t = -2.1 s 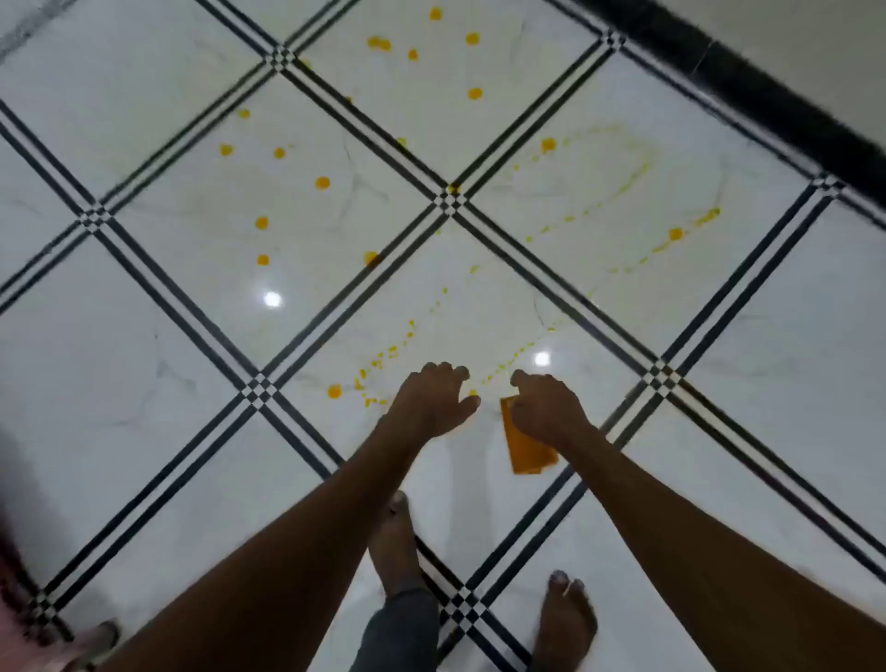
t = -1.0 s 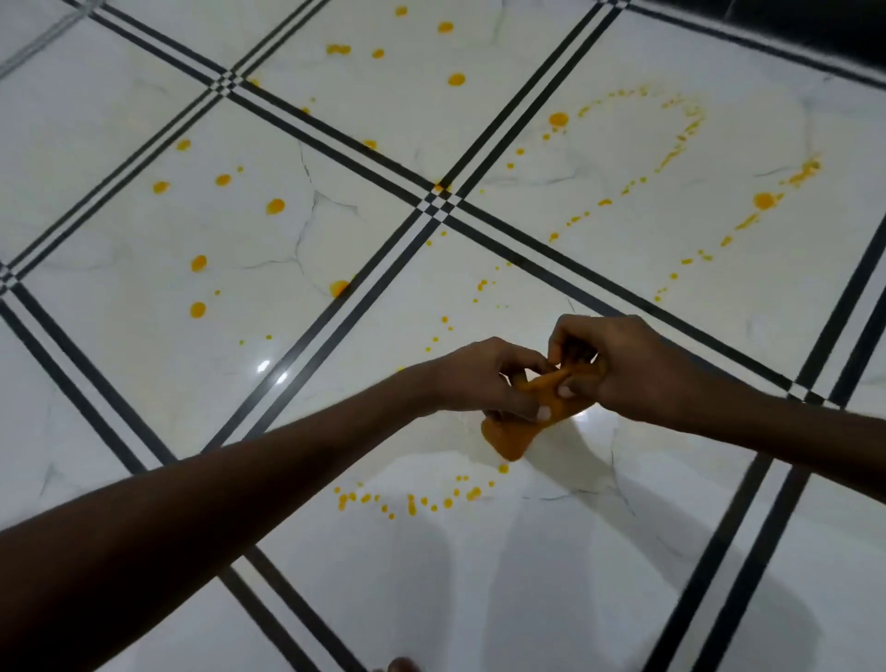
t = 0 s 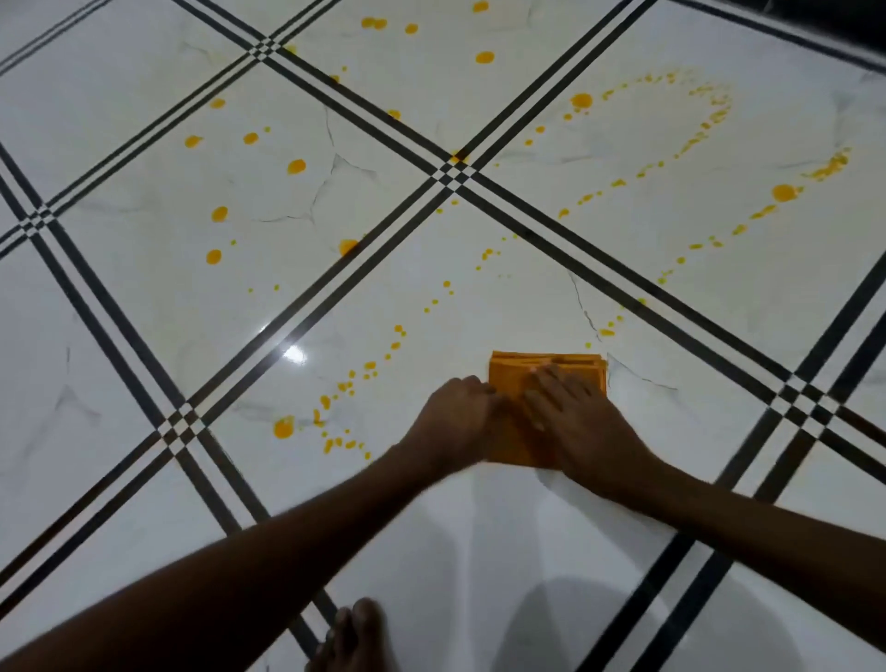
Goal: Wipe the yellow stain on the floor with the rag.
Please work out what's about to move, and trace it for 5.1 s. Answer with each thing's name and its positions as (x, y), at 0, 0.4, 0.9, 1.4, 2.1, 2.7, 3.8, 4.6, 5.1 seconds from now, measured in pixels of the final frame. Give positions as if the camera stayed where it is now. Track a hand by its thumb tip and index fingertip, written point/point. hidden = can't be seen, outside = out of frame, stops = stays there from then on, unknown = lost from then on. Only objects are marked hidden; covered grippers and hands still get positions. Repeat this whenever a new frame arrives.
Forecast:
orange rag: (545, 407) (590, 433) (514, 429) (446, 414) (361, 460) (315, 360) (303, 307) (303, 274) (426, 256)
left hand: (492, 425)/(497, 421) (442, 378)/(462, 348) (412, 371)/(436, 339) (265, 417)/(266, 374) (252, 431)/(223, 380) (228, 438)/(191, 396) (253, 383)/(222, 341) (258, 376)/(218, 318) (308, 342)/(279, 302)
right hand: (543, 427)/(533, 399) (550, 441)/(572, 381) (478, 451)/(486, 387) (415, 443)/(416, 379) (325, 493)/(333, 423) (285, 382)/(287, 330) (279, 329)/(275, 281) (279, 292)/(279, 251) (397, 266)/(409, 221)

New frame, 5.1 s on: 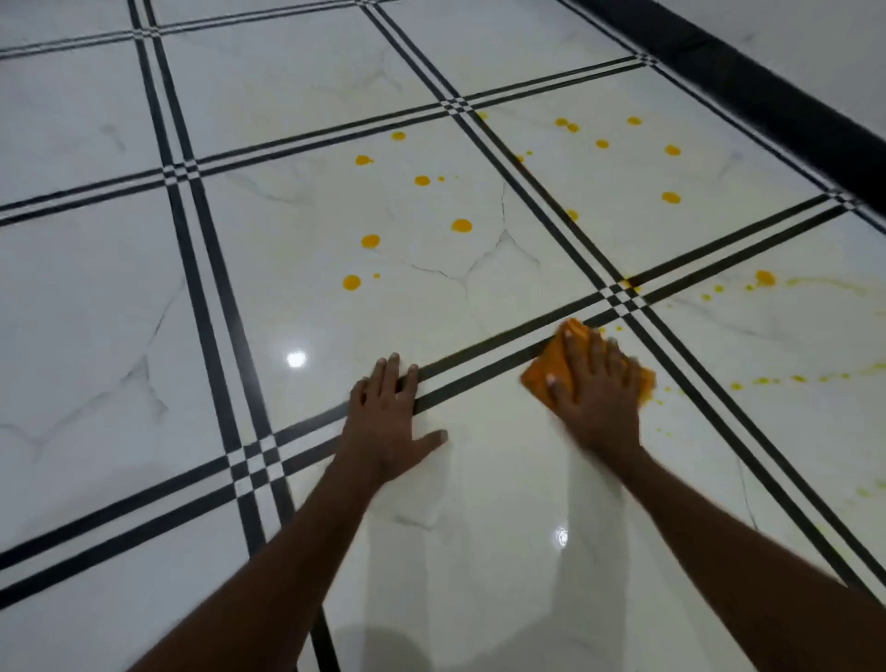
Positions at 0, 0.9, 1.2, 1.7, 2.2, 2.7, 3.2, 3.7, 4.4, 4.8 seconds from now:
orange rag: (587, 377) (632, 439) (686, 428) (651, 445) (788, 526) (772, 503) (713, 424) (698, 410) (746, 399) (768, 471)
left hand: (447, 429)/(415, 363) (535, 456)/(501, 358) (535, 459)/(502, 360) (515, 456)/(504, 372) (584, 466)/(577, 382) (629, 474)/(625, 371) (594, 450)/(598, 355) (592, 450)/(594, 358) (590, 451)/(595, 359) (623, 396)/(614, 336)
right hand: (554, 375)/(578, 332) (593, 427)/(634, 389) (643, 407)/(684, 378) (612, 433)/(651, 398) (741, 503)/(798, 480) (729, 474)/(792, 463) (674, 409)/(714, 383) (727, 420)/(739, 446) (702, 410)/(694, 397) (725, 449)/(759, 427)

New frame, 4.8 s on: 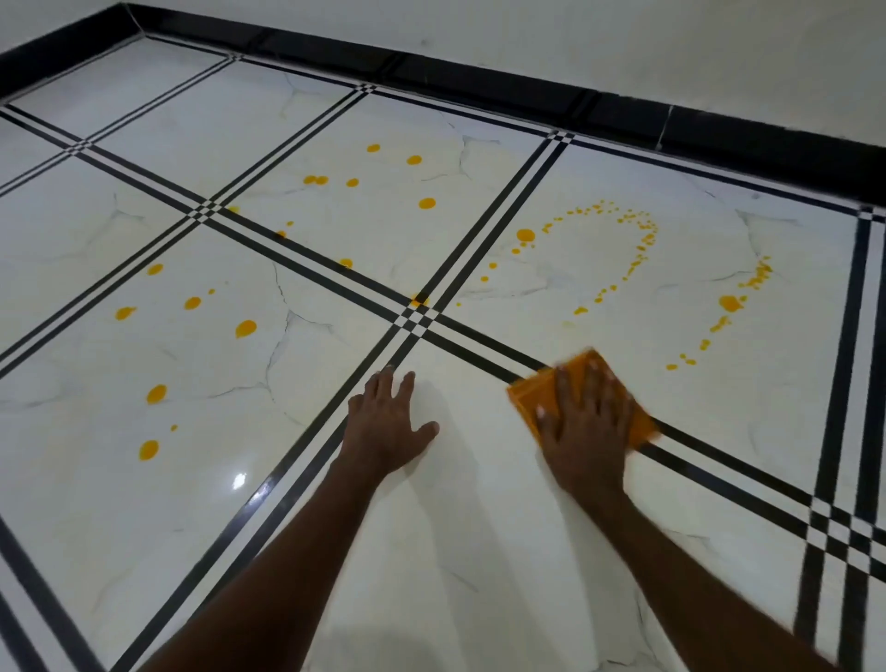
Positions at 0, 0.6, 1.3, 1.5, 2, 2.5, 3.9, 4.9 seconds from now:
orange rag: (581, 409) (472, 388) (468, 299) (438, 324) (478, 310) (518, 271) (551, 252) (621, 256)
left hand: (436, 417)/(407, 365) (420, 427)/(382, 349) (421, 427)/(387, 341) (421, 426)/(382, 343) (444, 421)/(402, 337) (455, 397)/(418, 319) (536, 320)/(497, 247) (539, 314)/(499, 246)
right hand: (541, 411)/(563, 373) (438, 416)/(447, 372) (438, 319)/(438, 281) (413, 348)/(394, 315) (458, 333)/(447, 299) (494, 285)/(490, 254) (519, 262)/(527, 237) (586, 265)/(603, 239)

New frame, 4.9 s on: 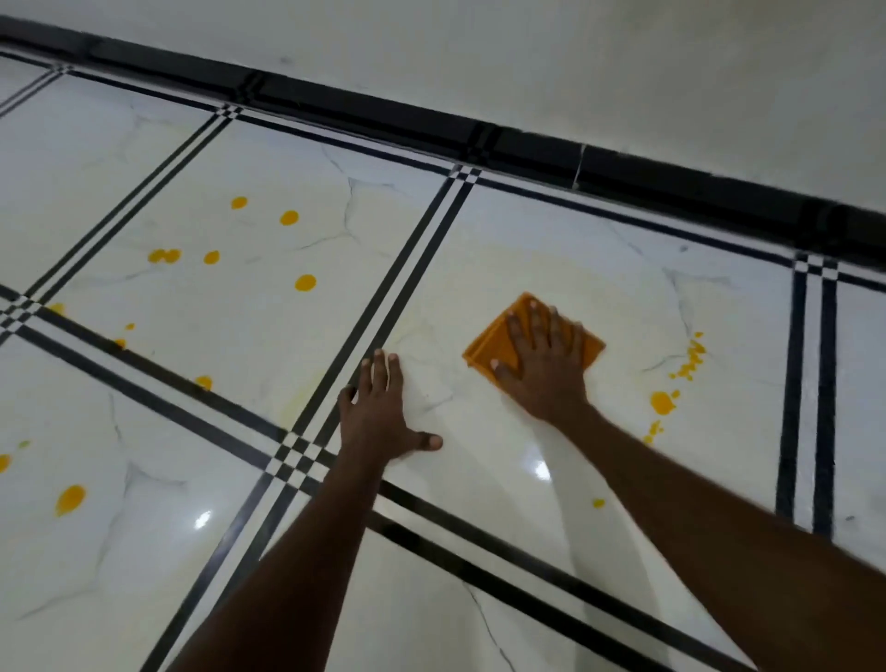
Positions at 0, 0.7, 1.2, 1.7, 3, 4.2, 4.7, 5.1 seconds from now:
orange rag: (534, 349) (537, 355) (538, 437) (402, 410) (624, 378) (693, 482) (627, 514) (622, 506)
left hand: (441, 442)/(388, 352) (411, 486)/(366, 406) (413, 497)/(355, 417) (355, 519)/(281, 447) (507, 503)/(459, 402) (535, 497)/(487, 398) (502, 487)/(461, 405) (430, 493)/(380, 419)
right hand: (494, 367)/(514, 323) (492, 373)/(512, 334) (511, 457)/(505, 407) (376, 435)/(369, 390) (591, 381)/(610, 345) (652, 461)/(705, 429) (586, 499)/(640, 463) (576, 484)/(635, 454)

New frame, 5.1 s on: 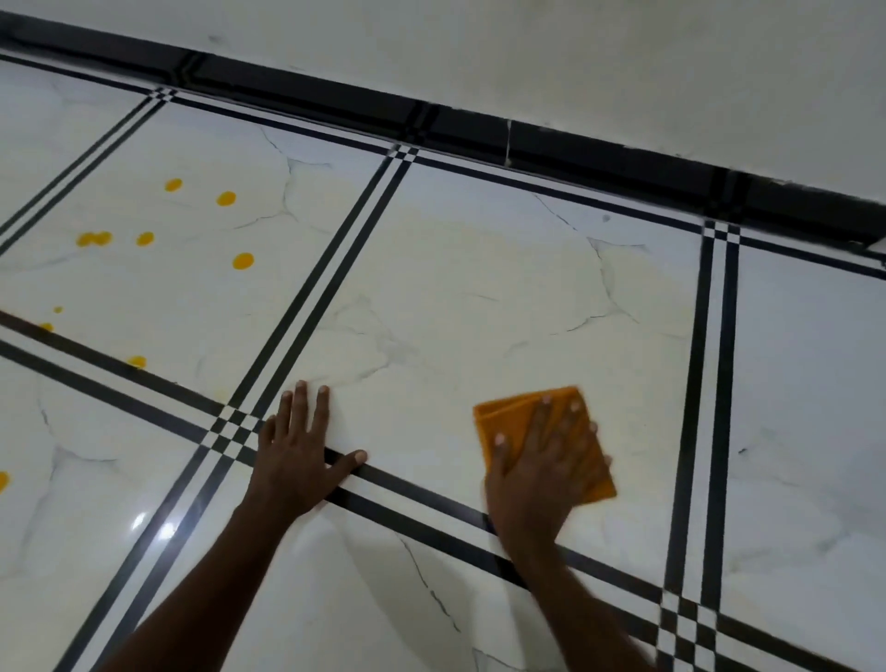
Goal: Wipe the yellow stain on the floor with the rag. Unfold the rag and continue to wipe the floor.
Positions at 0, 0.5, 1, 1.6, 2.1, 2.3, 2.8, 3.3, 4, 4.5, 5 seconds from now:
orange rag: (544, 449) (411, 411) (251, 412) (243, 436) (29, 385) outside outside outside outside outside outside
left hand: (364, 449)/(317, 385) (283, 461)/(230, 408) (223, 501)/(161, 447) (25, 557)/(31, 507) outside outside outside outside outside outside outside
right hand: (503, 432)/(556, 401) (372, 424)/(402, 372) (210, 446)/(215, 387) (233, 390)/(245, 375) (40, 391)/(6, 377) outside outside outside outside outside outside

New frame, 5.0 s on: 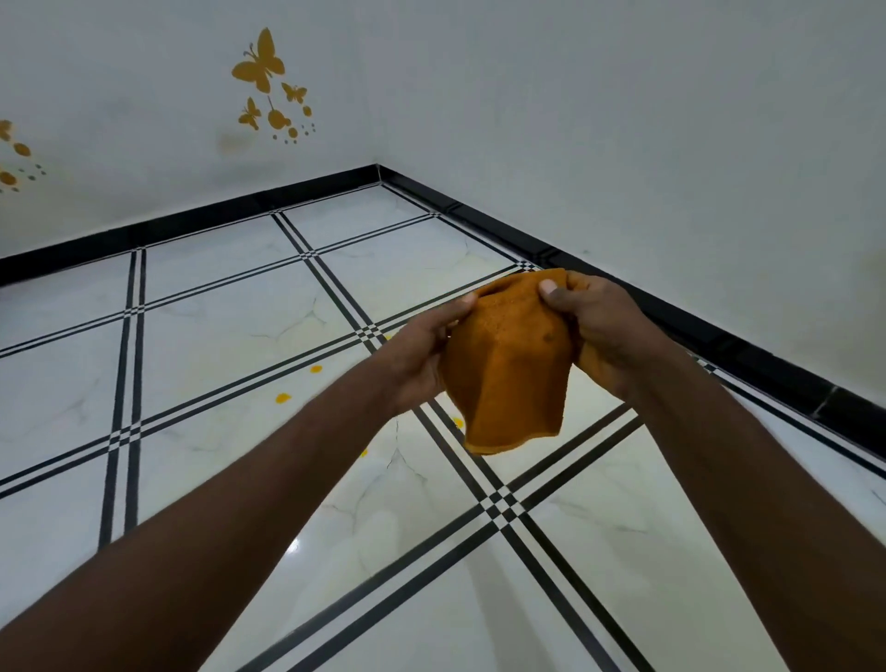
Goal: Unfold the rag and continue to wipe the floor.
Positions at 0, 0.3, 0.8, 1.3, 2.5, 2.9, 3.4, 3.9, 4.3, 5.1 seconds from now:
orange rag: (509, 360) (499, 352) (448, 415) (373, 433) (309, 538) (297, 508) (272, 519) (267, 487) (255, 498) (309, 498)
left hand: (476, 302)/(493, 318) (462, 313)/(448, 309) (409, 392)/(405, 382) (340, 429)/(337, 424) (221, 532)/(204, 477) (222, 532)/(203, 476) (219, 531)/(200, 475) (221, 530)/(197, 475) (217, 530)/(189, 477) (227, 506)/(190, 476)
right hand: (546, 281)/(533, 279) (542, 313)/(573, 303) (482, 381)/(485, 371) (411, 415)/(406, 406) (282, 568)/(282, 517) (271, 525)/(281, 480) (243, 542)/(243, 496) (239, 507)/(235, 474) (225, 526)/(218, 488) (284, 515)/(289, 470)

